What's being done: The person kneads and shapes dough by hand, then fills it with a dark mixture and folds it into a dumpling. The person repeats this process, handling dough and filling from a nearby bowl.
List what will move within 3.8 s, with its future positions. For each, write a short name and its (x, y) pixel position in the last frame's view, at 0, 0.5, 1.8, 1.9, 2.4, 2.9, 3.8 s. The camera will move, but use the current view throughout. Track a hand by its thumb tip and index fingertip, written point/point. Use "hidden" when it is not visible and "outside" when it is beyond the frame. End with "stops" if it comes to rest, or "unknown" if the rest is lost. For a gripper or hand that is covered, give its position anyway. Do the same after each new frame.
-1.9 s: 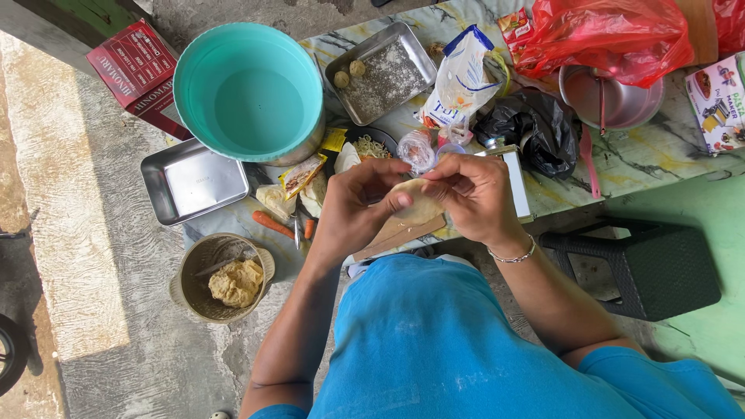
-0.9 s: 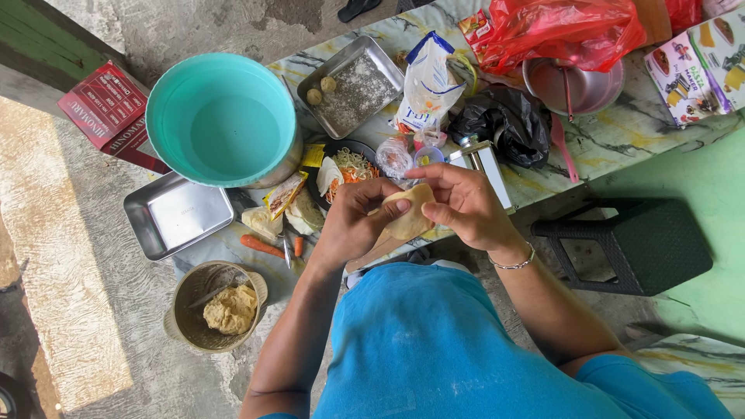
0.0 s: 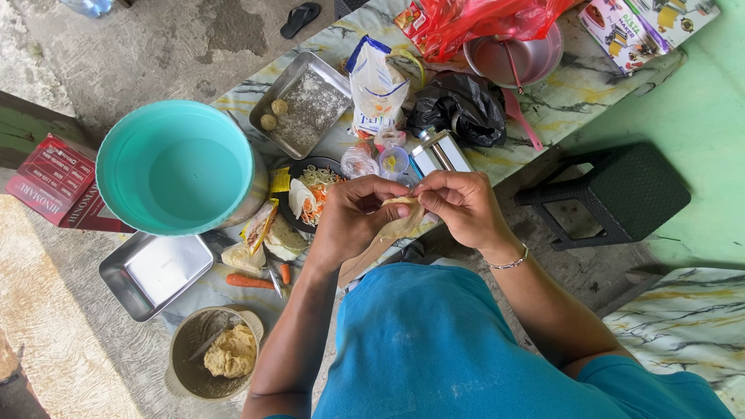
flattened round piece of dough: (402, 214) (410, 211) (393, 209) (385, 225) (384, 208) (388, 204) (379, 213)
left hand: (406, 211)/(406, 193) (402, 219)/(400, 181) (383, 210)/(370, 173) (382, 210)/(373, 171) (380, 202)/(377, 199) (384, 211)/(376, 199) (361, 197)/(368, 210)
right hand: (415, 196)/(411, 196) (422, 203)/(424, 190) (404, 188)/(404, 188) (405, 226)/(396, 188) (394, 206)/(395, 193) (396, 207)/(399, 194) (400, 205)/(386, 197)

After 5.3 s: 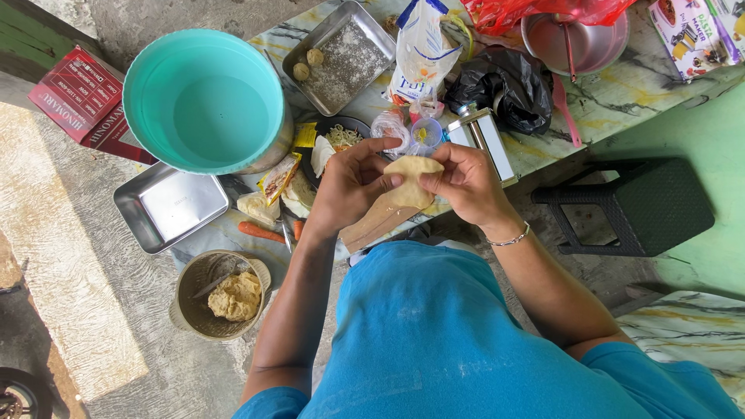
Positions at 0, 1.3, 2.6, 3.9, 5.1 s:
flattened round piece of dough: (412, 182) (408, 176) (410, 191) (403, 188) (394, 220)
left hand: (405, 179)/(402, 143) (408, 188)/(403, 169) (406, 183)/(403, 181) (399, 186)/(390, 188) (399, 227)/(401, 212)
right hand: (420, 176)/(420, 170) (419, 172)/(417, 168) (419, 186)/(419, 170) (414, 173)/(410, 177) (389, 197)/(385, 188)

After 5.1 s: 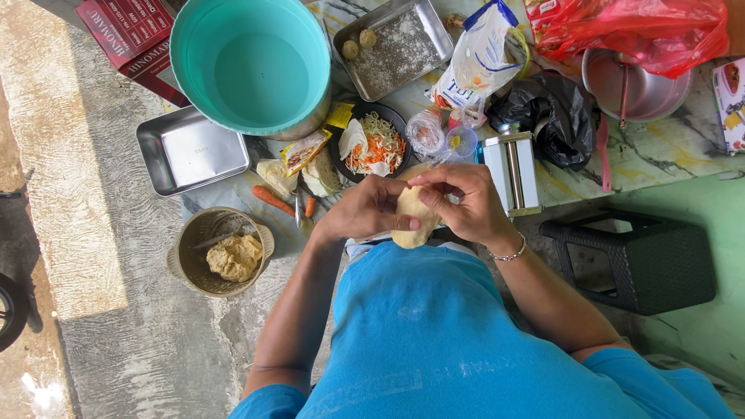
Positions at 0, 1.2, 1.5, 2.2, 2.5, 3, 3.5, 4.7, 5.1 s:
flattened round piece of dough: (414, 216) (390, 185) (378, 186) (396, 224) (403, 199) (400, 182) (399, 184) (402, 190) (403, 196)
left hand: (417, 225)/(422, 209) (392, 193)/(389, 170) (390, 188)/(380, 169) (414, 226)/(410, 189) (400, 194)/(409, 200) (383, 177)/(396, 171) (403, 188)/(400, 176) (404, 213)/(377, 135) (401, 193)/(405, 189)
right hand: (417, 194)/(414, 183) (406, 189)/(402, 160) (402, 196)/(393, 164) (398, 207)/(382, 202) (414, 188)/(405, 145) (417, 169)/(414, 168) (397, 193)/(400, 180) (409, 191)/(413, 183) (414, 199)/(403, 167)

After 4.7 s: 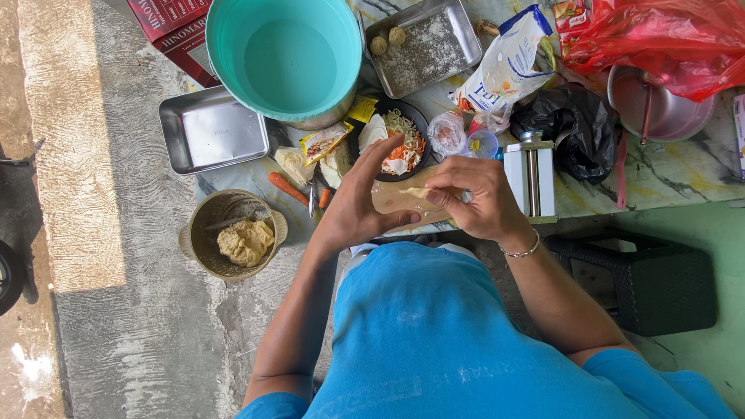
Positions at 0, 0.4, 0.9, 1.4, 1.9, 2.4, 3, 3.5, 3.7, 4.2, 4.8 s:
flattened round piece of dough: (419, 194) (420, 201) (426, 181) (433, 200) (417, 177) (417, 200) (418, 201) (417, 192) (411, 205) (424, 196) (424, 199)
left hand: (420, 217)/(402, 137) (418, 198)/(421, 194) (420, 227)/(403, 143) (425, 193)/(426, 197) (421, 187)/(421, 150) (424, 211)/(426, 175) (430, 234)/(427, 174) (421, 209)/(419, 196) (423, 222)/(420, 197) (418, 207)/(418, 192) (433, 227)/(428, 169)
right hand: (427, 196)/(431, 189) (431, 204)/(423, 172) (440, 186)/(437, 181) (443, 197)/(432, 170) (430, 189)/(427, 174) (424, 195)/(424, 187) (419, 205)/(419, 197) (430, 186)/(430, 181) (423, 203)/(427, 197) (435, 194)/(432, 174) (424, 199)/(420, 181)

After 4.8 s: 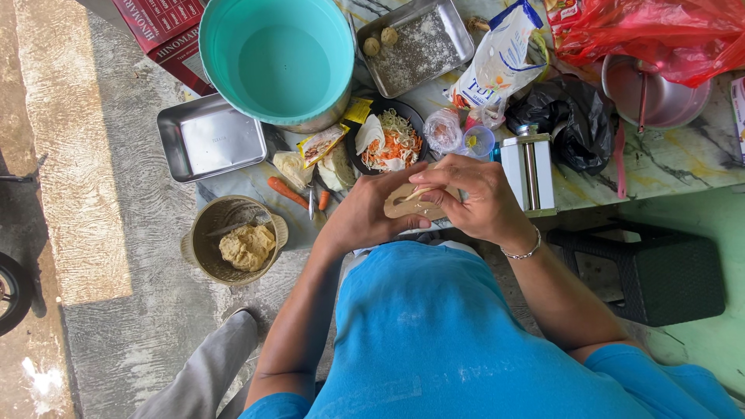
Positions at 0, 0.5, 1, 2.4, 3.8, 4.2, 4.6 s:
flattened round piece of dough: (419, 196) (416, 190) (413, 184) (426, 198) (409, 185) stops
left hand: (429, 224)/(423, 166) (424, 202)/(427, 192) (400, 170)/(406, 174) (424, 225)/(429, 187) (420, 196)/(415, 173) (411, 184)/(409, 177) (401, 175)/(407, 163)
right hand: (419, 196)/(414, 178) (423, 191)/(426, 183) (429, 204)/(423, 176) (426, 199)/(421, 171) (419, 183)/(429, 180) (409, 180)/(418, 177) (416, 197)/(405, 166)

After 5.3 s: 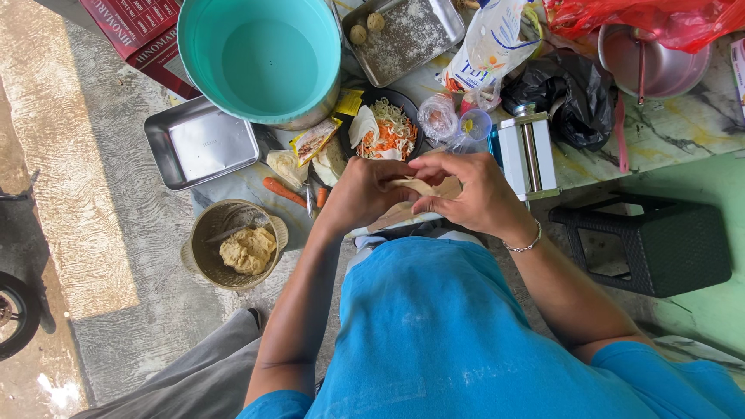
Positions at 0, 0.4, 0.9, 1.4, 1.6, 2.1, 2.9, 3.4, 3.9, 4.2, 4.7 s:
flattened round piece of dough: (414, 187) (412, 195) (422, 189) (406, 183) (417, 181) (422, 173) (418, 171) (414, 196) (412, 170) (407, 189) (391, 194)
left hand: (415, 196)/(418, 171) (420, 214)/(414, 188) (423, 212)/(415, 171) (415, 180)/(415, 181) (409, 167)/(416, 170) (419, 184)/(428, 157) (413, 188)/(411, 164) (418, 213)/(423, 198) (401, 188)/(409, 171) (400, 193)/(403, 176) (380, 180)/(388, 183)
right hand: (414, 207)/(415, 167) (422, 187)/(425, 181) (433, 177)/(431, 170) (419, 187)/(426, 144) (421, 168)/(428, 165) (421, 171)/(414, 165) (428, 172)/(418, 141) (413, 188)/(409, 145) (430, 159)/(425, 162) (408, 173)/(408, 168) (412, 188)/(408, 183)

